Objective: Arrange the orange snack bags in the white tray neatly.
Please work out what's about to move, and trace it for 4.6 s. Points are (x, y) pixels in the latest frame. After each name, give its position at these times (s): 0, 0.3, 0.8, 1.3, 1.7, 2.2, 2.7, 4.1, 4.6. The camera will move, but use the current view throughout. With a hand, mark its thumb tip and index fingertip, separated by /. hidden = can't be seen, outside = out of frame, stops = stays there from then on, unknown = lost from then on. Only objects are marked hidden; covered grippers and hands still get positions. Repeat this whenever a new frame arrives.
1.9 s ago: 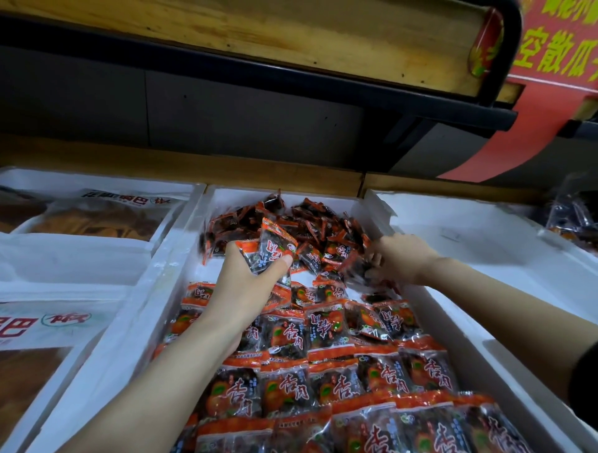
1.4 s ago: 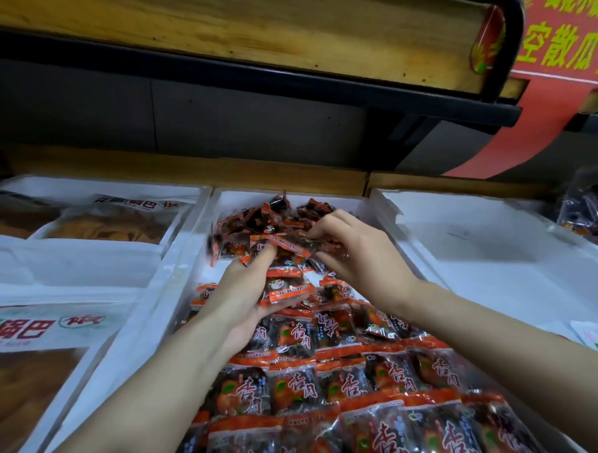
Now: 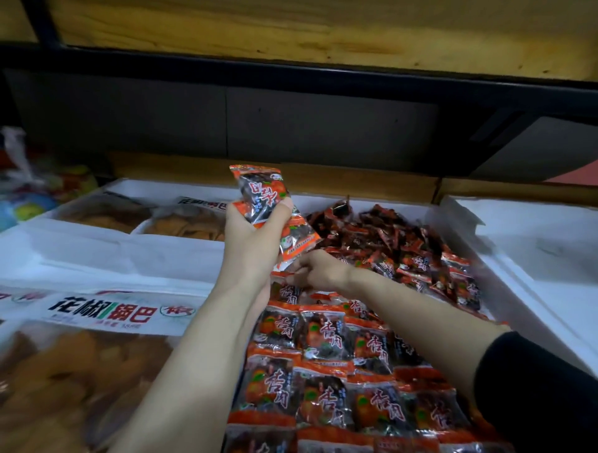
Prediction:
orange snack bag: (262, 191) (274, 199) (323, 232) (348, 266) (346, 247) (321, 290) (318, 298) stops
orange snack bag: (294, 238) (301, 244) (298, 247) (298, 244) (279, 238) (281, 241) (294, 248) (352, 293) (362, 307)
left hand: (288, 197)/(267, 194) (300, 206)/(280, 203) (343, 267)/(328, 243) (337, 252)/(306, 225) (306, 227)/(276, 214) (307, 226)/(275, 216) (317, 228)/(290, 218) (319, 234)/(305, 222) (329, 268)/(322, 237)
right hand: (284, 278)/(290, 283) (297, 263)/(294, 265) (322, 232)/(320, 227) (357, 277)/(348, 273) (346, 253)/(363, 251) (321, 281)/(321, 282) (322, 290)/(317, 282) (352, 282)/(351, 274) (351, 290)/(347, 260)

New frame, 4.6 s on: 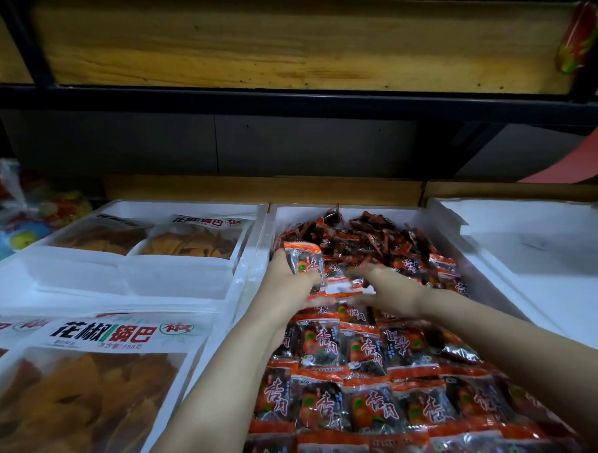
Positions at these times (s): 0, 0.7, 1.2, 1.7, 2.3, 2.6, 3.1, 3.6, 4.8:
orange snack bag: (305, 263) (361, 274) (384, 279) (389, 300) (385, 308) stops
orange snack bag: hidden hidden hidden hidden hidden (376, 269) (410, 269) (407, 251) (385, 237)
orange snack bag: hidden hidden hidden hidden hidden hidden (444, 263) (458, 253) (416, 249)
left hand: (321, 277)/(313, 248) (360, 284)/(357, 278) (370, 302)/(363, 275) (370, 316)/(360, 283) (368, 303)/(361, 283) (378, 268)/(369, 249) (414, 271)/(388, 261) (413, 249)/(397, 246) (410, 251)/(395, 233)
right hand: (344, 296)/(339, 267) (362, 262)/(360, 266) (376, 271)/(385, 275) (377, 288)/(390, 292) (391, 265)/(384, 256) (426, 274)/(430, 247) (437, 253)/(437, 250) (451, 228)/(453, 225) (450, 304)/(436, 273)

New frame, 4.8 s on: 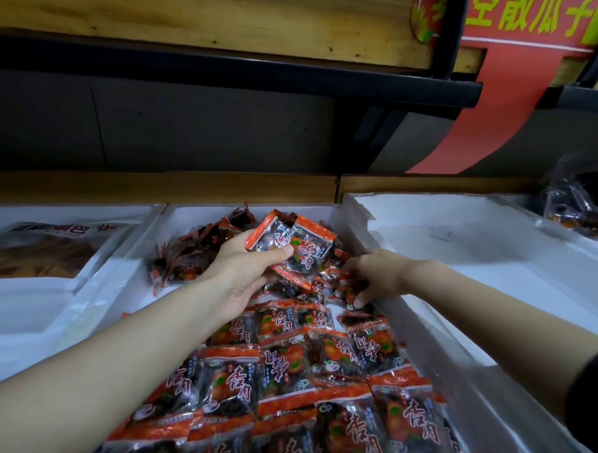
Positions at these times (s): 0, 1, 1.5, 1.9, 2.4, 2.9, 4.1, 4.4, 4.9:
orange snack bag: (271, 238) (269, 243) (266, 244) (261, 246) (243, 258) (229, 257) (176, 285) (171, 287) (144, 269)
orange snack bag: (306, 250) (305, 259) (303, 260) (307, 266) (322, 310) (318, 317) stops
orange snack bag: (355, 294) (353, 309) stops
orange snack bag: hidden hidden hidden hidden hidden hidden (261, 232) (207, 263) (178, 266)
left hand: (296, 253)/(285, 233) (295, 262)/(284, 243) (293, 261)/(284, 243) (277, 253)/(274, 242) (252, 256)/(238, 245) (237, 248)/(231, 235) (168, 266)/(169, 254) (155, 248)/(177, 253) (184, 264)/(176, 239)
right hand: (353, 306)/(343, 273) (337, 295)/(339, 294) (319, 229)/(313, 249) (306, 245)/(312, 252) (305, 294)/(311, 295) (299, 274)/(301, 264) (248, 218)/(265, 219) (197, 230)/(222, 248) (309, 276)/(310, 266)

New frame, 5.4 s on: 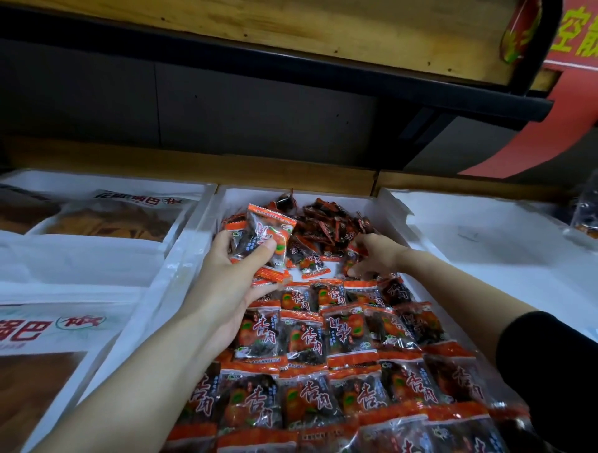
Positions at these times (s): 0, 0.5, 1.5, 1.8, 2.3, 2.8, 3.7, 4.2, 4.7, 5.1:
orange snack bag: (240, 240) (240, 246) (196, 224) (188, 222) (167, 212) (177, 214) (202, 226) (178, 223) (191, 223) (208, 228)
orange snack bag: (267, 241) (266, 249) (222, 230) (216, 228) (195, 216) (200, 221) (210, 224) (216, 226) (225, 229) (237, 238)
orange snack bag: (355, 257) (287, 216) (227, 217) (221, 215) (197, 201) (199, 204) (233, 221) (269, 213) (253, 283) (252, 291)
orange snack bag: hidden hidden (287, 254) (282, 257) (232, 266) (221, 283) (217, 285) (217, 285) (217, 285) hidden
left hand: (278, 238)/(253, 218) (254, 237)/(258, 230) (237, 211)/(214, 207) (231, 208)/(207, 204) (209, 193)/(183, 193) (217, 196)/(186, 194) (219, 207)/(216, 208) (208, 211)/(195, 207) (221, 209)/(194, 208) (235, 219)/(223, 209)
right hand: (348, 273)/(351, 257) (280, 207)/(283, 202) (299, 249)/(308, 250) (285, 252)/(301, 237) (241, 245)/(243, 244) (219, 262)/(221, 259) (244, 215)/(252, 216) (283, 206)/(285, 213) (258, 275)/(267, 263) (261, 236)/(267, 229)

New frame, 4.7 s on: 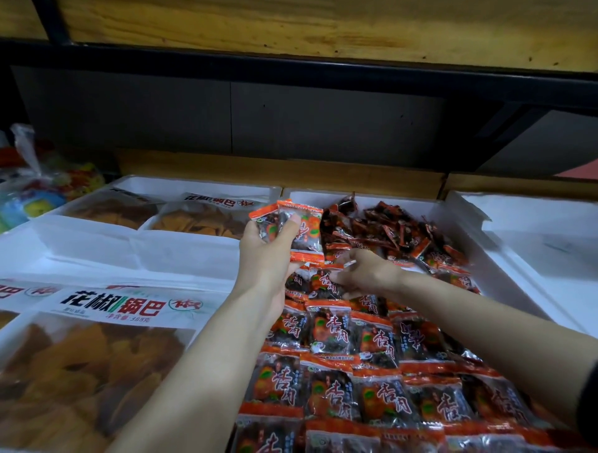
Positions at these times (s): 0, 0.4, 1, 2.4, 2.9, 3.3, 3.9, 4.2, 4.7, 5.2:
orange snack bag: (268, 224) (284, 228) (303, 234) (314, 249) (370, 263) (404, 279) (394, 291) stops
orange snack bag: (304, 231) (317, 239) (342, 224) (362, 289) stops
orange snack bag: hidden hidden hidden hidden hidden hidden (371, 265) (371, 265) (368, 260) (414, 229)
orange snack bag: hidden hidden hidden hidden hidden hidden hidden (339, 257) (338, 258) (331, 236)
left hand: (299, 212)/(271, 210) (312, 221)/(299, 212) (335, 233)/(321, 220) (321, 234)/(319, 225) (360, 275)/(363, 233) (376, 283)/(376, 255) (365, 270)/(357, 247) (344, 251)/(323, 251) (346, 266)/(315, 243) (339, 248)/(326, 226)
right hand: (326, 275)/(332, 264) (331, 237)/(335, 231) (356, 219)/(356, 225) (358, 270)/(361, 254) (365, 253)/(365, 258) (400, 263)/(400, 268) (389, 254)/(385, 248) (365, 265)/(372, 254) (359, 268)/(366, 252) (408, 222)/(418, 220)

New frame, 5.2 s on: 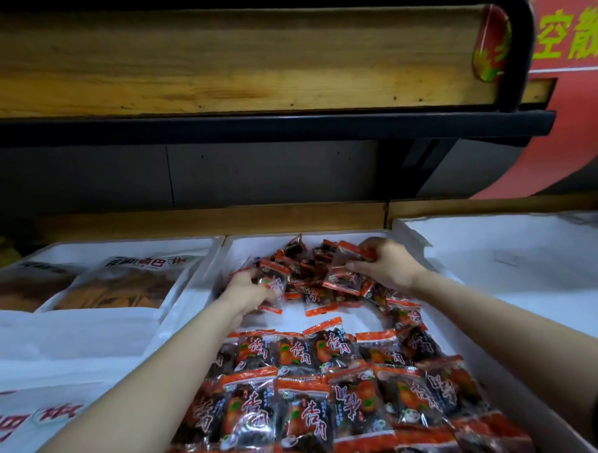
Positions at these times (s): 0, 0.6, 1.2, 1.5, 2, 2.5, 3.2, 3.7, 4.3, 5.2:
orange snack bag: (349, 269) (380, 335) (376, 342) stops
orange snack bag: (271, 285) (315, 266) (372, 310) (411, 291) (411, 333) (410, 338) (412, 332) stops
orange snack bag: hidden hidden hidden hidden hidden hidden (330, 272) (334, 275) (309, 249) (254, 275)
orange snack bag: hidden hidden hidden hidden hidden hidden hidden (381, 265) (341, 254) (287, 283)
left hand: (278, 299)/(266, 275) (326, 266)/(318, 255) (371, 308)/(365, 294) (393, 317)/(385, 291) (391, 348)/(389, 322) (392, 347)/(388, 323) (338, 272)/(325, 252) (336, 280)/(330, 270) (316, 269)/(318, 258) (282, 274)/(284, 274)
right hand: (343, 261)/(354, 257) (370, 309)/(389, 318) (381, 258)/(373, 281) (401, 276)/(401, 275) (399, 306)/(394, 304) (395, 318)/(397, 305) (377, 293)/(386, 262) (381, 265)/(379, 258) (334, 254)/(336, 246) (344, 272)/(346, 240)

